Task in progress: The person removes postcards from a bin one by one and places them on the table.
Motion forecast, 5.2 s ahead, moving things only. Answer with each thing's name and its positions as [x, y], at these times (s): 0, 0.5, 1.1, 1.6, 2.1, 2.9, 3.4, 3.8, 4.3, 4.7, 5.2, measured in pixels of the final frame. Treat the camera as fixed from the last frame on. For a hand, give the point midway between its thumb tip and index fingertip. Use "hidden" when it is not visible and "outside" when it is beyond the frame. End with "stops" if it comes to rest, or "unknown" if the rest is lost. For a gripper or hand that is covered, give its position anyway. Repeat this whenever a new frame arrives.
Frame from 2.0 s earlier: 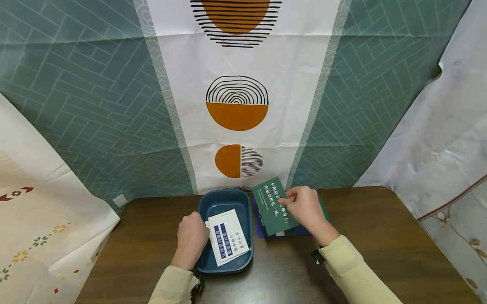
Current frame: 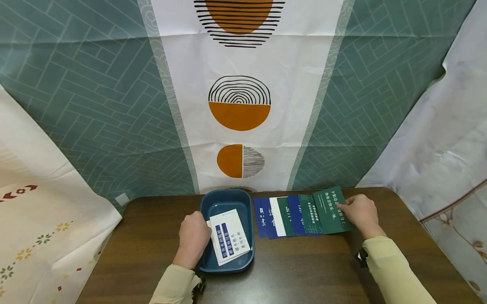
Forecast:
right hand: [340, 208] [339, 211] [331, 202] [291, 190] [253, 201] [218, 223] [223, 228] [224, 231] [223, 234] stops

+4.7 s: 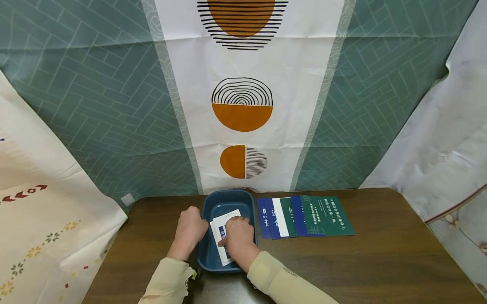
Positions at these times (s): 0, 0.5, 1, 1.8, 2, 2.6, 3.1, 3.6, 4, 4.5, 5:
white postcard with blue stripes: [225, 232] [225, 232] [224, 232] [226, 239] [229, 238] [237, 220] [273, 199] [306, 192] [335, 192] [354, 203] [352, 212]
right hand: [225, 235] [225, 235] [224, 235] [229, 226] [230, 226] [242, 213] [277, 194] [313, 185] [343, 186] [360, 200] [358, 209]

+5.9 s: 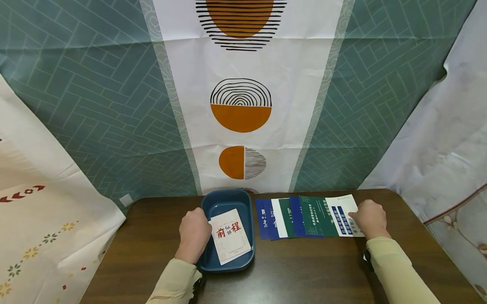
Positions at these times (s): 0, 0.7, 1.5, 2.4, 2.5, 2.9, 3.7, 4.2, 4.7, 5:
right hand: [353, 217] [355, 211] [279, 192] [220, 225] [220, 227] [222, 233] [223, 236] [225, 231] [228, 227] [229, 230]

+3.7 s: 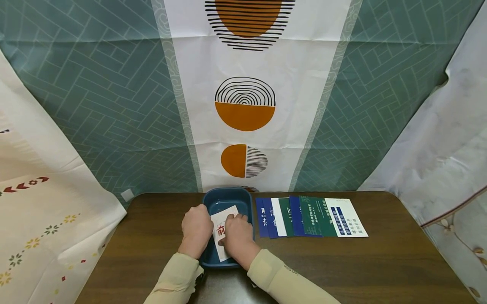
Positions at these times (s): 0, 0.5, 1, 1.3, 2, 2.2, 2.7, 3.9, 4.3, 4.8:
cream postcard with large red characters: [223, 233] [223, 232] [223, 233] [225, 234] [229, 228] [229, 224] [242, 209] [292, 191] [316, 186] [346, 191]
right hand: [223, 233] [225, 228] [229, 224] [229, 227] [230, 220] [232, 217] [245, 203] [297, 185] [322, 183] [354, 187]

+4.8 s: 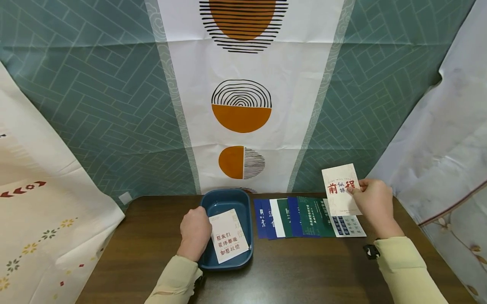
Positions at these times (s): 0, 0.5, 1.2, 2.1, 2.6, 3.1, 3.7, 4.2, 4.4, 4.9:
cream postcard with large red characters: [343, 191] [376, 202] [360, 213] [357, 218] [350, 217] [358, 218] stops
pale postcard with three lines of red text: [228, 236] [228, 236] [228, 236] [228, 236] [228, 236] [228, 236] [228, 236] [228, 236] [203, 240] [209, 234]
right hand: [351, 187] [383, 200] [367, 210] [370, 216] [354, 204] [289, 183] [233, 202] [218, 217] [218, 222] [222, 225]

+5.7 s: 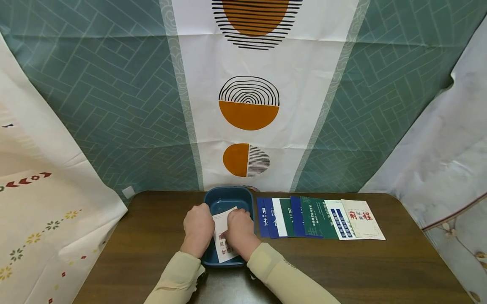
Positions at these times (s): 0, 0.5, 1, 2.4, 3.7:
pale postcard with three lines of red text: [225, 235] [226, 235] [225, 234] [231, 222] [290, 198]
right hand: [226, 226] [229, 225] [228, 224] [232, 210] [296, 189]

